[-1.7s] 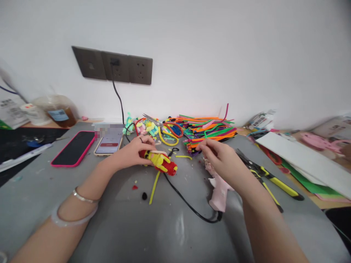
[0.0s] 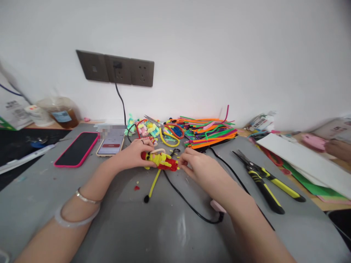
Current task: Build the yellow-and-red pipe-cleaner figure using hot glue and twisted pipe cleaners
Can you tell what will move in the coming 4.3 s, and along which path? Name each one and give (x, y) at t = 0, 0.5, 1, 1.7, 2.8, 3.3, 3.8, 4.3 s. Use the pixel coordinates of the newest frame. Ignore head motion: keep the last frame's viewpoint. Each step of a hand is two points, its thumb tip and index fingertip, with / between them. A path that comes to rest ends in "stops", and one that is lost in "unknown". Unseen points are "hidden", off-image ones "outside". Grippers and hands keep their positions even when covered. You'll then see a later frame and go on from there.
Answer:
yellow-and-red pipe-cleaner figure: (161, 160) (161, 160) (161, 161) (161, 161) (161, 161) (161, 161) (160, 161) (158, 153)
tiny yellow pipe-cleaner piece: (178, 168) (177, 168) (177, 167) (177, 166) (176, 167) (176, 168) (176, 169) (171, 163)
left hand: (158, 166)/(156, 160) (157, 167)/(157, 160) (158, 167)/(156, 159) (157, 166)/(155, 159) (156, 167)/(154, 159) (156, 166)/(153, 159) (156, 164)/(155, 158) (152, 156)/(156, 146)
right hand: (184, 163)/(182, 168) (184, 164)/(181, 168) (186, 165)/(186, 169) (179, 166)/(181, 169) (179, 166)/(182, 170) (178, 166)/(181, 172) (183, 166)/(187, 173) (234, 206)/(230, 225)

